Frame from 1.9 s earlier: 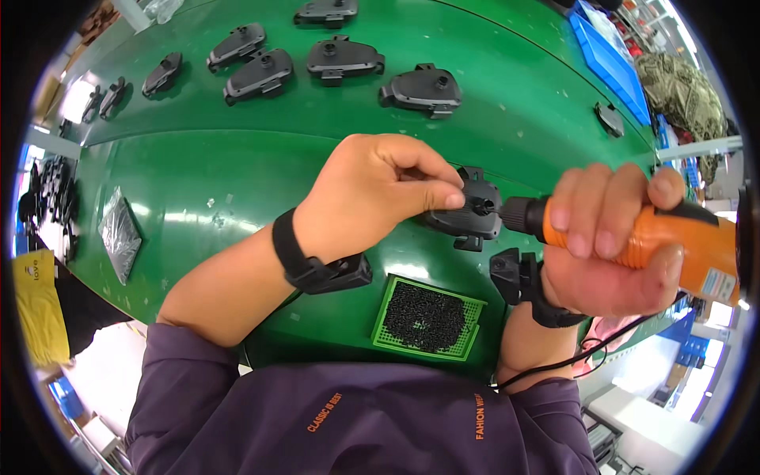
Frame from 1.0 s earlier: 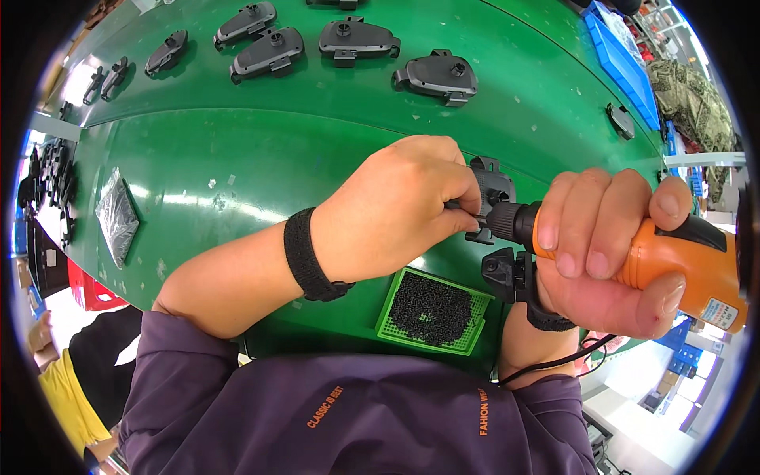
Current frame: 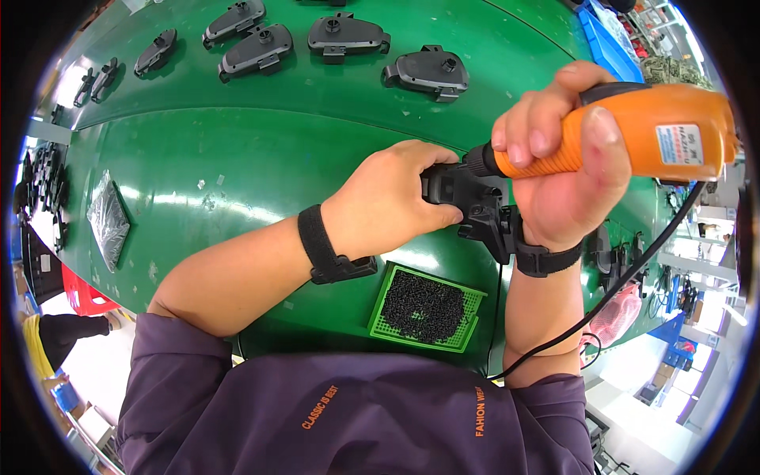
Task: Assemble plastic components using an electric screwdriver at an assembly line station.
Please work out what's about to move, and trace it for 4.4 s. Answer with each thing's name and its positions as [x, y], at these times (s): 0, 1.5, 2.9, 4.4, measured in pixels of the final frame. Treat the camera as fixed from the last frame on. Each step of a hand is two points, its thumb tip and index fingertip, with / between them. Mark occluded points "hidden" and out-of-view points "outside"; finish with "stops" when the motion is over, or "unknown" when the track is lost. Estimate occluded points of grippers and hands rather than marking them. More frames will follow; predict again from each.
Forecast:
orange electric screwdriver: [612, 137] [639, 177] [651, 208] [646, 362]
black plastic phone holder: [461, 190] [466, 192] [470, 197] [475, 200]
left hand: [455, 216]/[447, 163] [454, 182]/[455, 167] [458, 212]/[452, 168] [467, 295]/[468, 282]
right hand: [611, 120]/[557, 69] [681, 177]/[628, 93] [666, 223]/[641, 133] [626, 412]/[659, 332]

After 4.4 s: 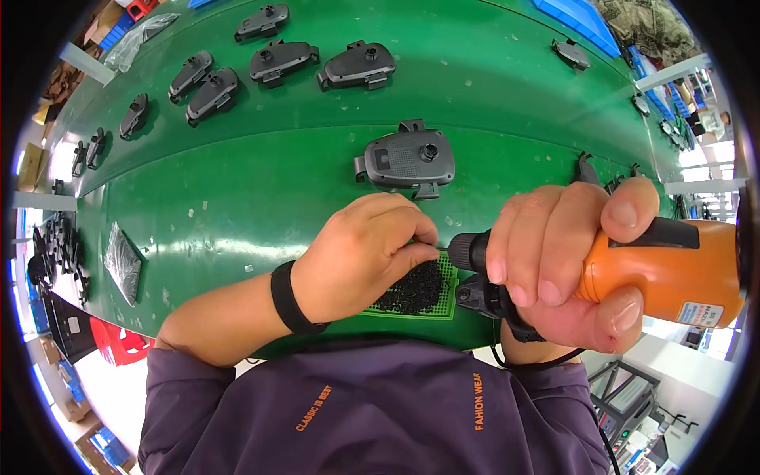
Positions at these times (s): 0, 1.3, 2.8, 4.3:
orange electric screwdriver: [617, 264] [579, 134] [612, 173] [618, 264]
black plastic phone holder: [406, 160] [413, 158] [401, 161] [434, 32]
left hand: [427, 253]/[421, 239] [392, 195]/[410, 161] [399, 190]/[414, 147] [382, 45]/[379, 32]
right hand: [615, 342]/[618, 216] [545, 126]/[519, 90] [596, 168]/[588, 118] [385, 97]/[389, 71]

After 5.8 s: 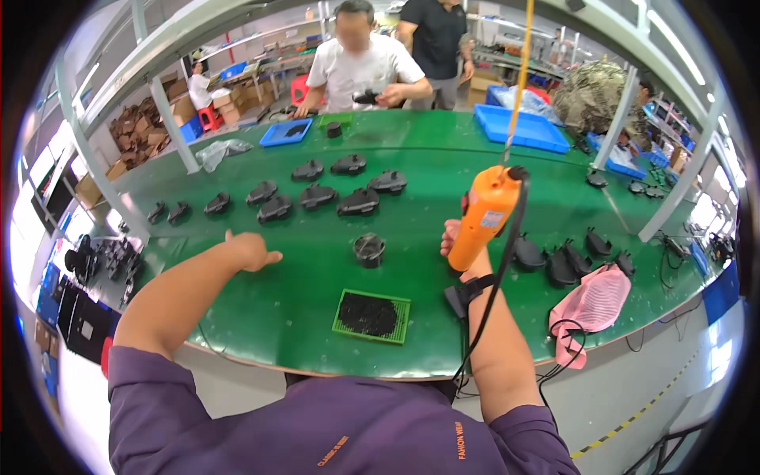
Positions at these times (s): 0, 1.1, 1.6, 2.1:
left hand: [280, 260]/[256, 273] [269, 251]/[262, 241] [493, 284]/[493, 264] [485, 269]/[479, 263]
right hand: [450, 228]/[450, 224] [443, 234]/[439, 230] [484, 227]/[482, 223] [482, 298]/[478, 281]

